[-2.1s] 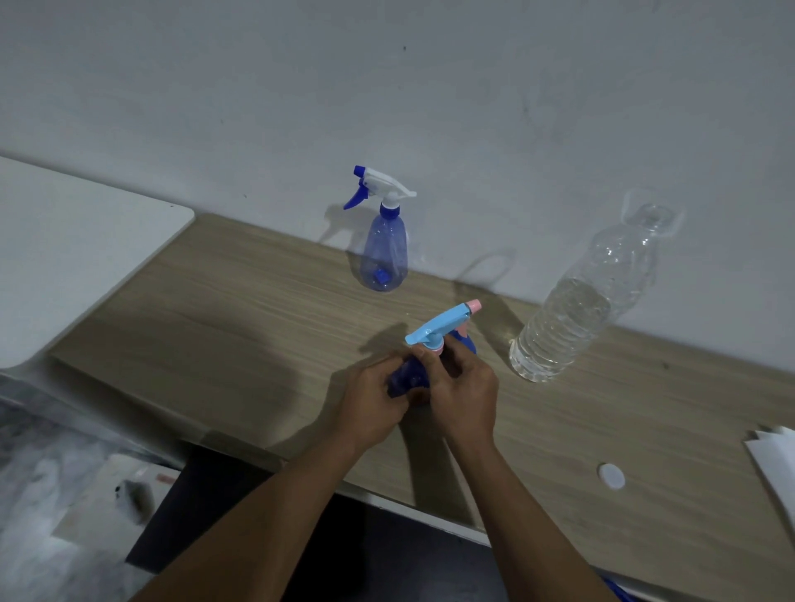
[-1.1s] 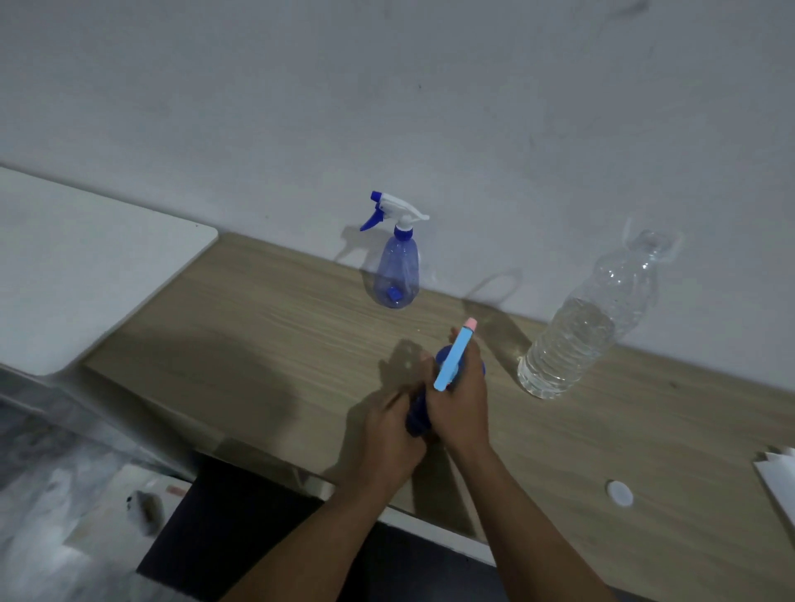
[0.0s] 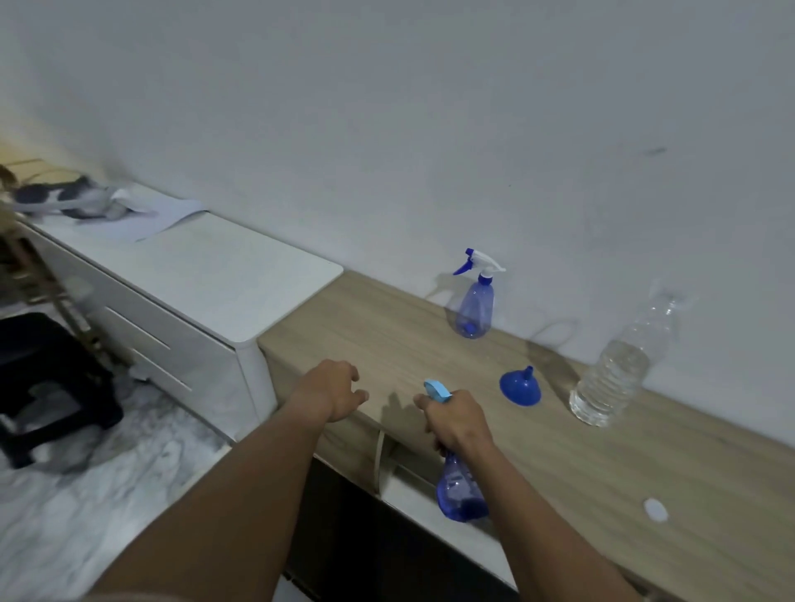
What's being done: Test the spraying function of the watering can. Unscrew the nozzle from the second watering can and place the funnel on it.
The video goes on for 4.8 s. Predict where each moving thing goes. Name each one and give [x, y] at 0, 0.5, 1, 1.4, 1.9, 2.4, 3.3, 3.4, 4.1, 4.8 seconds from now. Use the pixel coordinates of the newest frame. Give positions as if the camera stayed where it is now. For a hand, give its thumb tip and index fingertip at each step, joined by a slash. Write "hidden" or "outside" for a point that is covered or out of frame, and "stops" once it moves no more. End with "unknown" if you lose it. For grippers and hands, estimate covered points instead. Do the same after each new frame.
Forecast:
round purple spray bottle with light blue and pink nozzle: [460, 489] [468, 497] [465, 489] [445, 416] [405, 314] [415, 300] stops
tall translucent blue spray bottle: [476, 309] [476, 309] [476, 309] [476, 309] [476, 309] [476, 309] [467, 304] [475, 313] [480, 365] [472, 398]
white and blue spray nozzle with tube: [482, 262] [482, 262] [482, 262] [482, 262] [482, 262] [482, 262] [475, 261] [481, 266] [492, 307] [493, 353]
left hand: [369, 389]/[353, 372] [368, 393]/[357, 374] [366, 390]/[355, 372] [377, 374]/[372, 355] [400, 313]/[396, 302] [413, 308]/[415, 300] unknown
right hand: [419, 396]/[430, 415] [427, 394]/[437, 419] [431, 381]/[444, 406] [424, 333]/[430, 340] [412, 279]/[414, 273] [418, 263]/[418, 255] [477, 256]/[487, 236] [480, 270]/[485, 258] [495, 315]/[495, 306] [487, 363]/[492, 358]

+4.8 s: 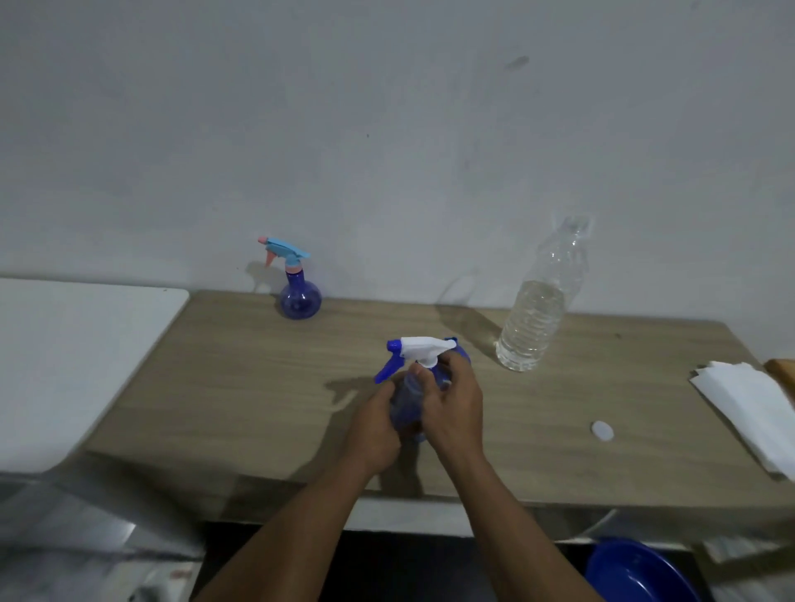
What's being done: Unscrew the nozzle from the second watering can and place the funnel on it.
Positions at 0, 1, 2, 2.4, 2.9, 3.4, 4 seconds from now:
tall translucent blue spray bottle: [410, 402] [408, 398] [405, 392] [403, 394] [402, 392] [413, 394] [411, 384]
white and blue spray nozzle with tube: [419, 349] [423, 350] [428, 344] [427, 343] [421, 343] [440, 277] [519, 260]
left hand: [416, 426]/[417, 390] [418, 422]/[416, 386] [413, 421]/[411, 372] [411, 420]/[411, 374] [429, 408]/[420, 376] [423, 391]/[415, 378] [418, 414]/[416, 367]
right hand: [418, 367]/[423, 361] [412, 369]/[429, 351] [421, 367]/[424, 351] [419, 370]/[428, 346] [423, 364]/[419, 347] [435, 296]/[439, 288] [509, 283]/[513, 295]

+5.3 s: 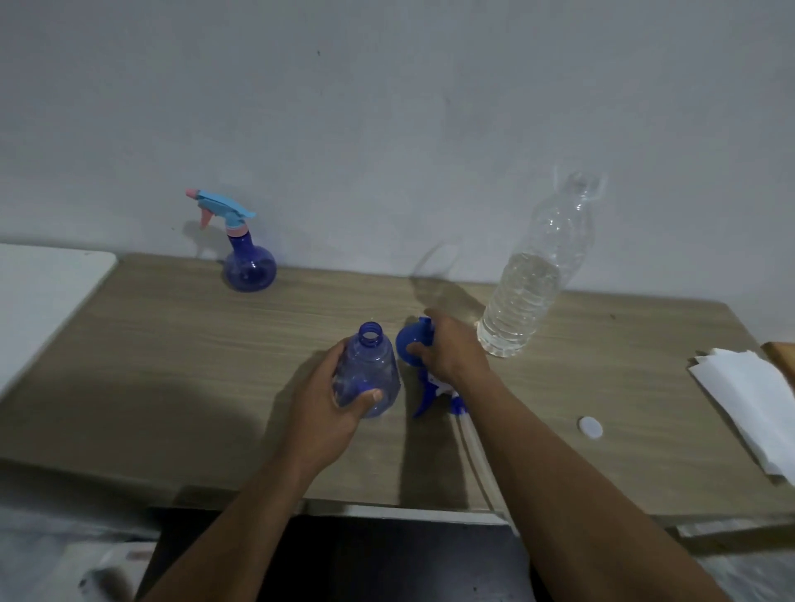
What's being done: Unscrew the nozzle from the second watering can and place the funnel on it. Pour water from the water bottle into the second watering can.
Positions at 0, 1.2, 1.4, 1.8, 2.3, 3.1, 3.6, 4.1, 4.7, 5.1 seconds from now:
tall translucent blue spray bottle: [366, 374] [366, 372] [365, 374] [365, 379] [362, 380] [360, 387] [378, 377] [384, 374] [372, 379] [365, 382]
blue plastic funnel: [415, 341] [378, 292] [369, 290] [361, 314] [357, 314] [356, 309] [374, 302] [374, 301] [369, 301] [361, 302]
clear plastic water bottle: [537, 271] [537, 271] [537, 271] [537, 271] [537, 271] [537, 271] [541, 271] [541, 267] [556, 243] [557, 317]
left hand: [378, 393]/[359, 341] [376, 397]/[359, 341] [377, 398]/[362, 344] [373, 398]/[361, 345] [367, 396]/[355, 344] [404, 347]/[323, 270] [403, 330]/[355, 273] stops
right hand: [413, 345]/[428, 317] [376, 294]/[416, 264] [366, 320]/[408, 255] [352, 337]/[393, 278] [340, 335]/[386, 279] [515, 251]/[585, 216] [514, 236]/[576, 186] [515, 237]/[570, 194] [522, 188]/[559, 117] [481, 272]/[464, 206]

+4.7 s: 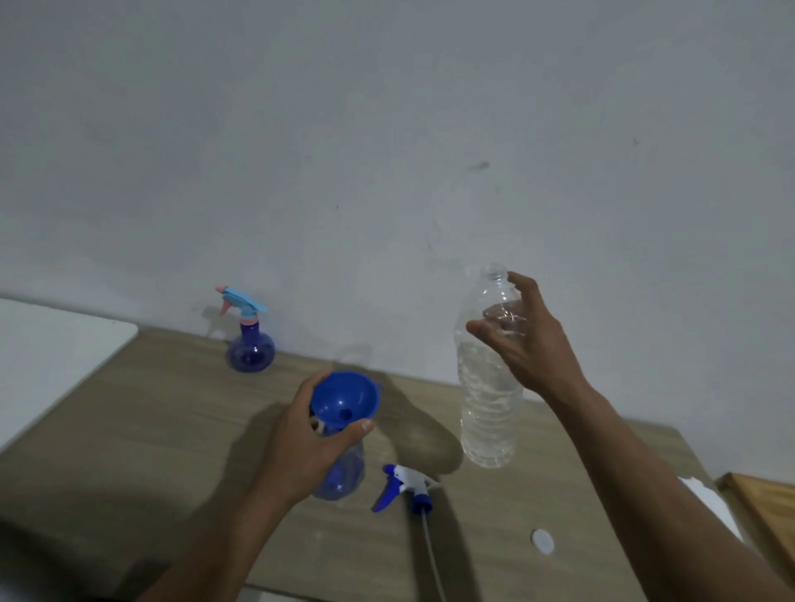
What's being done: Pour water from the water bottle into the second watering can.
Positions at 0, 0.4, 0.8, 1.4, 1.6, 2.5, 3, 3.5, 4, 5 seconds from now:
tall translucent blue spray bottle: [338, 467] [332, 469] [323, 474] [325, 475] [324, 475] [324, 474] [323, 476] [324, 476] [326, 471] [338, 466]
blue plastic funnel: [344, 400] [329, 402] [321, 409] [321, 409] [321, 408] [320, 408] [321, 408] [322, 407] [327, 405] [343, 400]
clear plastic water bottle: [491, 369] [487, 429] [484, 449] [495, 444] [493, 441] [500, 447] [501, 450] [498, 445] [459, 432] [439, 377]
right hand: [469, 324]/[497, 278] [435, 384]/[427, 331] [425, 406]/[401, 359] [424, 404]/[394, 359] [418, 406]/[386, 360] [424, 414]/[392, 367] [427, 416]/[392, 367] [423, 410]/[393, 366] [415, 389]/[395, 343] [427, 356]/[478, 310]

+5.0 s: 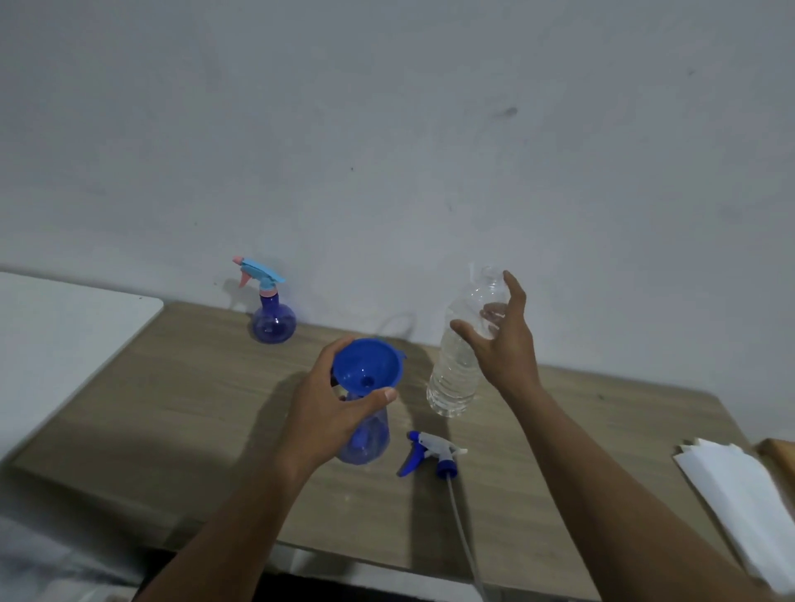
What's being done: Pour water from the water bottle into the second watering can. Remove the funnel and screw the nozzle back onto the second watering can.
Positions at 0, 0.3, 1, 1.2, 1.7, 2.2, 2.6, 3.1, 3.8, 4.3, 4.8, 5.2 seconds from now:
tall translucent blue spray bottle: [364, 433] [361, 430] [359, 423] [358, 423] [355, 425] [354, 419] [342, 414] [333, 411] [347, 418] stops
white and blue spray nozzle with tube: [435, 447] [435, 447] [435, 447] [435, 447] [435, 447] [435, 447] [435, 447] [435, 447] [431, 446] [438, 356] [367, 256] [356, 247]
blue plastic funnel: [366, 367] [365, 365] [340, 360] [336, 359] [334, 359] [360, 351] [385, 334] [372, 377] [377, 388] stops
left hand: [392, 393]/[363, 342] [396, 389]/[362, 335] [377, 411]/[365, 388] [373, 413]/[363, 394] [372, 418]/[363, 393] [373, 418]/[367, 383] [357, 417]/[351, 376] [345, 417]/[341, 375] [358, 423]/[354, 382] stops
right hand: [451, 323]/[505, 273] [466, 331]/[536, 269] [335, 381]/[362, 319] [335, 379]/[359, 323] [333, 381]/[358, 324] [357, 380]/[381, 337] [383, 352]/[404, 310] [376, 400]/[393, 372] [430, 450]/[435, 445] [438, 368]/[448, 337] [371, 270]/[388, 244] [360, 262]/[378, 237]

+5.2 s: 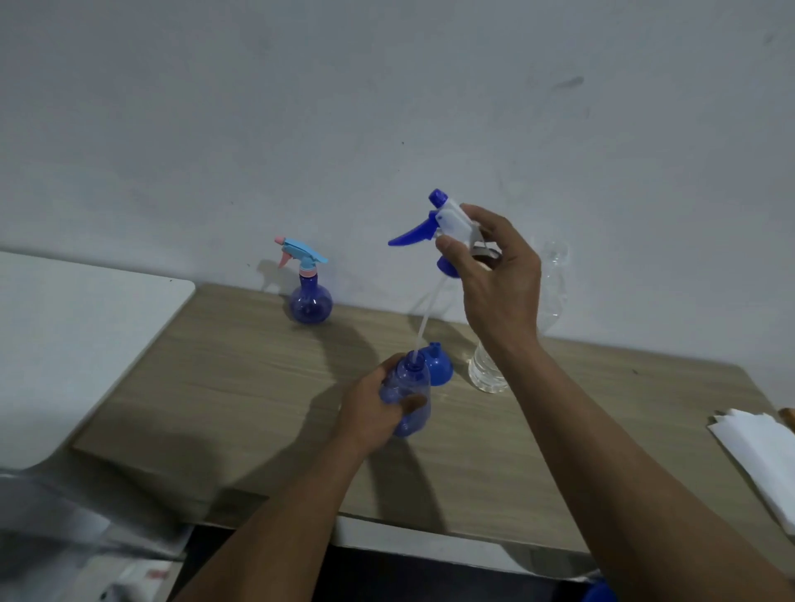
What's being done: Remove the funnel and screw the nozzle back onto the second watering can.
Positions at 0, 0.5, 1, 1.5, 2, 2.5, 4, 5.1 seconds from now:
white and blue spray nozzle with tube: [456, 222] [410, 331] [396, 334] [397, 327] [414, 332] [418, 333] [419, 338] [420, 339]
right hand: [442, 239]/[459, 213] [408, 344]/[414, 321] [406, 351]/[406, 324] [406, 360]/[412, 345] [408, 358]/[417, 354] [399, 363]/[419, 355] stops

